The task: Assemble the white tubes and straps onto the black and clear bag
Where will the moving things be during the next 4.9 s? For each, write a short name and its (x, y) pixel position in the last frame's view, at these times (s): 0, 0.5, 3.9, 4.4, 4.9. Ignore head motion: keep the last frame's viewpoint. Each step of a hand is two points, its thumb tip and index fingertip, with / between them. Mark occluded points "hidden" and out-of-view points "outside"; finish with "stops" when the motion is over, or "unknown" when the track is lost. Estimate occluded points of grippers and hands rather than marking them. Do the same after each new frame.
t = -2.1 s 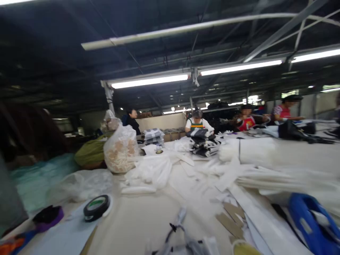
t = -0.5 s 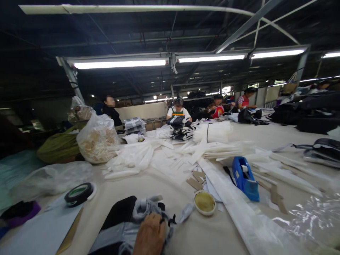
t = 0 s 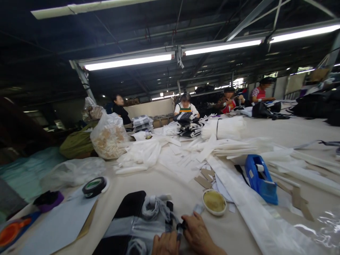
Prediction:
black bag with clear plastic wrapping: (137, 227) (135, 235) (151, 212) stops
right hand: (190, 230)/(181, 221) (187, 245)/outside unknown

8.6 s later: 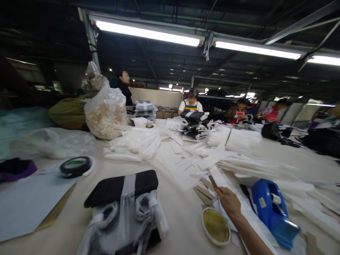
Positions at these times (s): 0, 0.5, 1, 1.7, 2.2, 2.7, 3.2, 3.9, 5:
brown cardboard strip: (214, 183) hidden hidden outside hidden hidden hidden hidden hidden

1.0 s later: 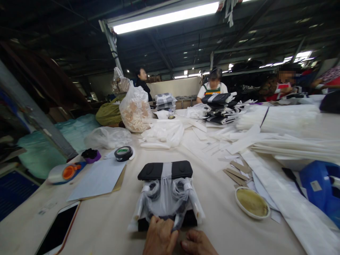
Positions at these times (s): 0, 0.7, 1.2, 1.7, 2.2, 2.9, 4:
left hand: (171, 229)/(173, 233) (170, 231)/(172, 236) (167, 220)/(167, 222) (171, 234)/(177, 230) (177, 227)/(181, 223) (179, 231)/(183, 221) (175, 231)/(179, 223)

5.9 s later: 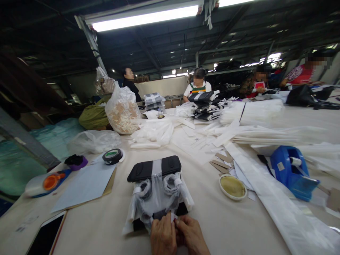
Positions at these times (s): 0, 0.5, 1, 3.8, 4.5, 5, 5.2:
right hand: (172, 217)/(176, 225) (173, 218)/(176, 224) (172, 218)/(175, 221) (187, 225)/(189, 232) (172, 217)/(177, 225) (172, 214)/(174, 215) (170, 214)/(174, 213)

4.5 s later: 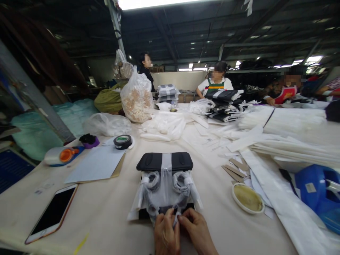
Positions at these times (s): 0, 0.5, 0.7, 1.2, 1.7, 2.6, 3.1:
left hand: (175, 221)/(174, 210) (175, 223)/(177, 212) (176, 222)/(176, 212) (173, 217)/(177, 216) (174, 217)/(179, 220) (173, 215)/(179, 214) (147, 204)/(160, 196)
right hand: (179, 215)/(183, 224) (179, 212)/(180, 212) (177, 211)/(180, 211) (185, 221)/(182, 221) (183, 218)/(182, 215) (179, 213)/(176, 218) (176, 216)/(173, 226)

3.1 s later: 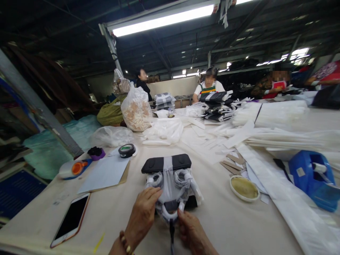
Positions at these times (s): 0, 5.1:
white foam tube: (170, 215) (201, 208)
left hand: (154, 201)/(164, 193) (189, 222)/(193, 212)
right hand: (179, 208)/(179, 220) (194, 218)/(193, 218)

